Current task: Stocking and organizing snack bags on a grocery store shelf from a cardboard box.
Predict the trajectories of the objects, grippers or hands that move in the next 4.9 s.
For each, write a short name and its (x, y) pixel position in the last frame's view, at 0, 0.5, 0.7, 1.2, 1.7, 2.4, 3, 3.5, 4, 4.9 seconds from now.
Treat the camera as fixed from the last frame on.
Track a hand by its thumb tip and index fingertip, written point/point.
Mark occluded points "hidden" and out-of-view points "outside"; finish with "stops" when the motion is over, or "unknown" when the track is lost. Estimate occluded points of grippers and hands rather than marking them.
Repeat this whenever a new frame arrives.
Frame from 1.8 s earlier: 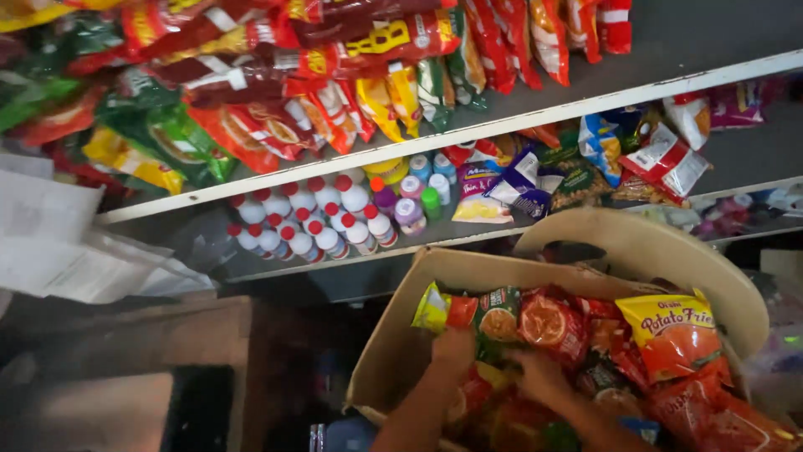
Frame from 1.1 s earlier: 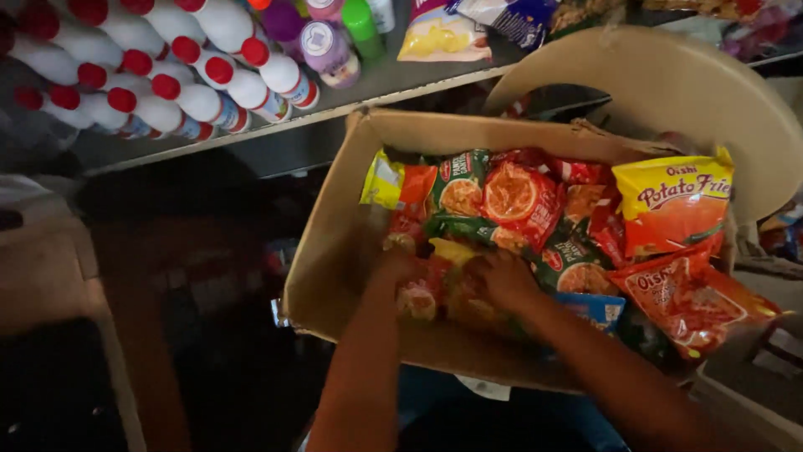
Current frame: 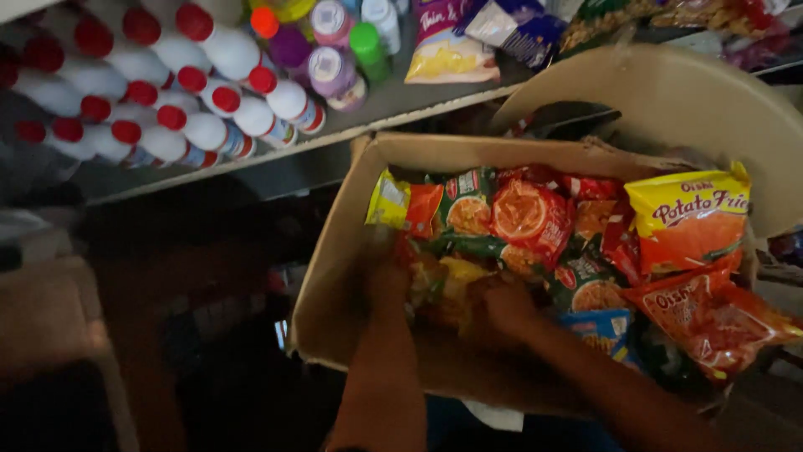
dark green pancit canton packet: (467, 205) (474, 200) (472, 219) (461, 239) (462, 267) outside outside (324, 11) outside outside
left hand: (410, 235)/(398, 233) (492, 224)/(471, 202) (481, 240)/(438, 227) (465, 245)/(452, 233) (419, 278)/(439, 238) outside outside unknown
right hand: (481, 302)/(469, 292) (476, 303)/(473, 284) (478, 311)/(473, 292) (506, 322)/(500, 308) (490, 272)/(491, 201) outside outside (475, 62)/outside outside outside

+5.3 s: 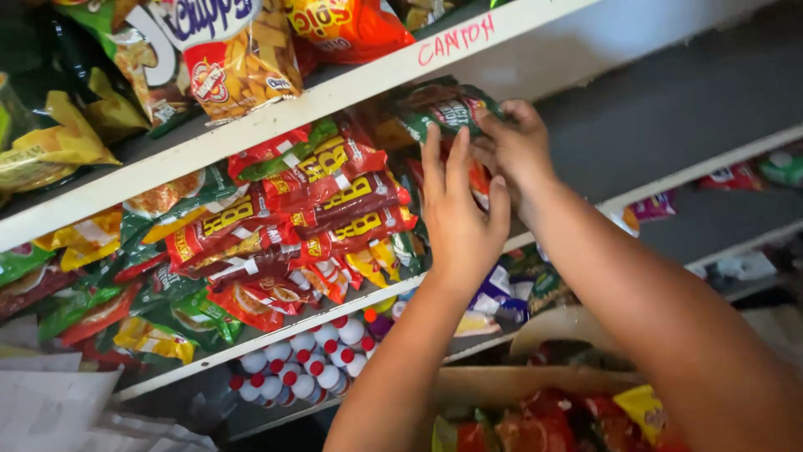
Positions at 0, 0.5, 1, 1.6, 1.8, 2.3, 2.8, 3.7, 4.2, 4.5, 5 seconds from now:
dark green pancit canton packet: (449, 110) (439, 87) hidden hidden hidden hidden hidden (401, 90) stops
red pancit canton packet: (552, 424) (552, 424) (552, 424) (552, 424) (552, 424) (552, 424) (519, 373) (513, 339) (628, 146) (511, 84) (465, 87)
left hand: (495, 180)/(460, 127) (454, 110)/(411, 85) (460, 110)/(414, 86) (451, 103)/(406, 96) (478, 108)/(434, 83) (529, 316)/(531, 302) (508, 387)/(500, 388) (489, 355)/(469, 350) (536, 220)/(500, 168) (442, 133)/(434, 112) (438, 142)/(415, 120)
right hand: (482, 109)/(493, 110) (438, 85)/(444, 66) (421, 104)/(411, 77) (414, 114)/(402, 78) (441, 120)/(434, 95) (547, 330)/(529, 312) (583, 431)/(566, 405) (553, 385)/(546, 344) (569, 193)/(568, 157) (485, 115)/(477, 90) (425, 83)/(423, 48)

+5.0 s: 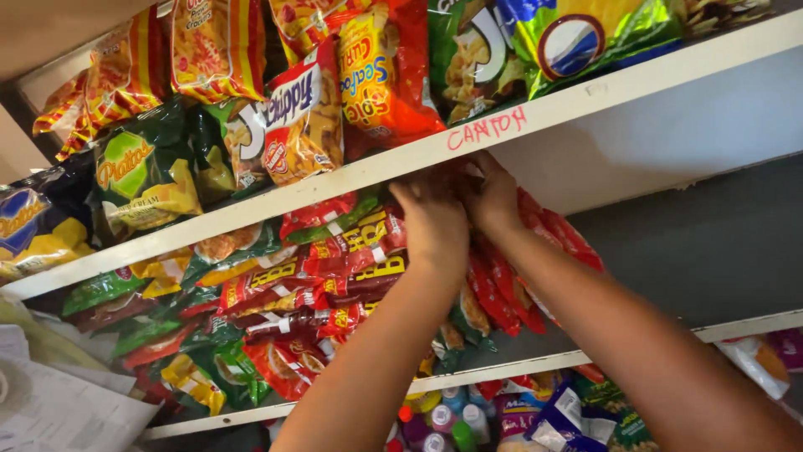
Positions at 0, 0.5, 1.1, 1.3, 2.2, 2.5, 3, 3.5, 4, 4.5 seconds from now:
red pancit canton packet: (449, 183) (442, 180) (431, 175) (426, 173) (426, 173) (426, 173) (426, 173) (426, 173) hidden hidden
dark green pancit canton packet: hidden hidden hidden hidden outside outside outside (521, 297) (476, 171) hidden
left hand: (454, 221)/(443, 202) (441, 202)/(443, 156) (449, 179)/(434, 148) (492, 217)/(487, 219) outside outside outside (487, 320)/(460, 314) (455, 220)/(415, 173) (440, 197)/(428, 159)
right hand: (456, 176)/(459, 151) (441, 196)/(434, 164) (455, 211)/(452, 161) (505, 231)/(500, 200) outside outside outside (530, 402)/(563, 315) (483, 176)/(486, 147) (440, 149)/(448, 150)

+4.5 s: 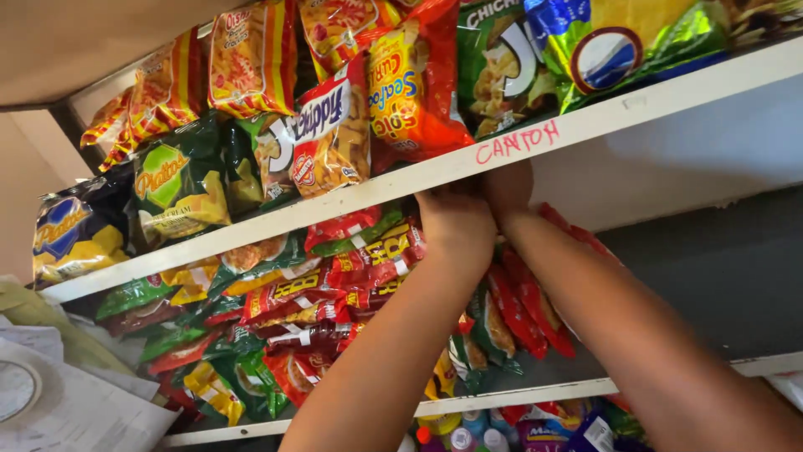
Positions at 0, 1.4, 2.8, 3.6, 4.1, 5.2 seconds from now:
light green pancit canton packet: outside outside outside (568, 332) (505, 262) (502, 243)
left hand: (477, 209)/(466, 172) (581, 442)/(585, 430) outside (547, 366)/(521, 332) (526, 314)/(525, 291) (521, 280)/(516, 274)
right hand: (474, 163)/(483, 165) (636, 439)/(623, 412) outside (606, 350)/(605, 320) (557, 263)/(547, 252) (545, 300)/(539, 267)

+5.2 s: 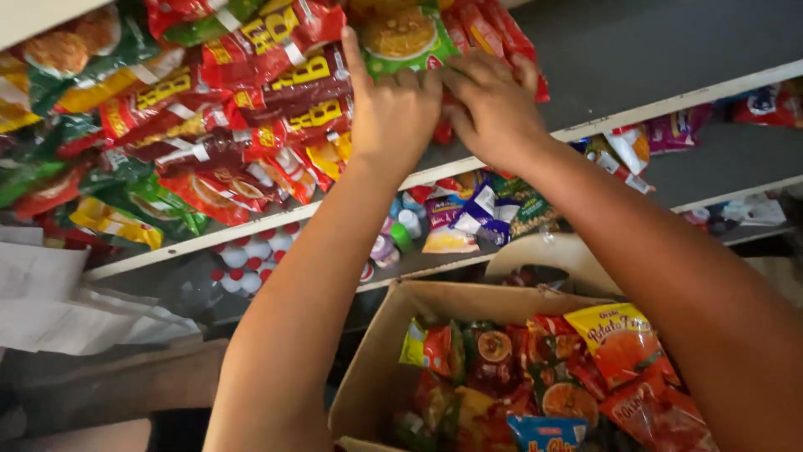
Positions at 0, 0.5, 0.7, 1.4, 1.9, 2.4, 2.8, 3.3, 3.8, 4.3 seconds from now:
light green pancit canton packet: (401, 38) hidden hidden hidden hidden (388, 116) stops
maroon noodle packet: (492, 358) (492, 358) (492, 358) (487, 320) (483, 339) (496, 313) (475, 231) (420, 51) (385, 63) (391, 55)
left hand: (426, 89)/(420, 83) (453, 239)/(458, 229) (457, 293)/(455, 291) (497, 325)/(472, 318) (481, 349)/(465, 330) (479, 339)/(467, 316) (449, 266)/(420, 240) (394, 120)/(389, 59) (403, 129)/(391, 82) (415, 110)/(401, 87)
right hand: (452, 110)/(445, 70) (491, 235)/(486, 216) (502, 294)/(498, 287) (501, 369)/(499, 357) (500, 351)/(507, 338) (519, 280)/(508, 278) (488, 300)/(522, 234) (447, 98)/(458, 45) (409, 100)/(405, 62) (441, 104)/(450, 43)

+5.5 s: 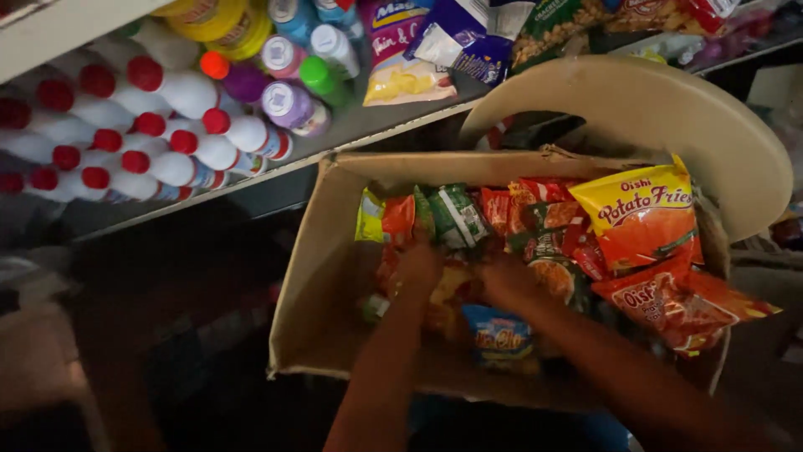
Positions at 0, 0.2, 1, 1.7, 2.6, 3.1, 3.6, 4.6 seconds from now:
light green pancit canton packet: (424, 220) (427, 223) (461, 237) outside hidden hidden outside outside
left hand: (446, 253)/(420, 230) (449, 245)/(413, 235) (454, 277)/(442, 248) (627, 141)/(597, 51) unknown
right hand: (463, 294)/(469, 269) (465, 306)/(467, 273) (491, 262)/(479, 233) (792, 3)/outside outside outside outside outside

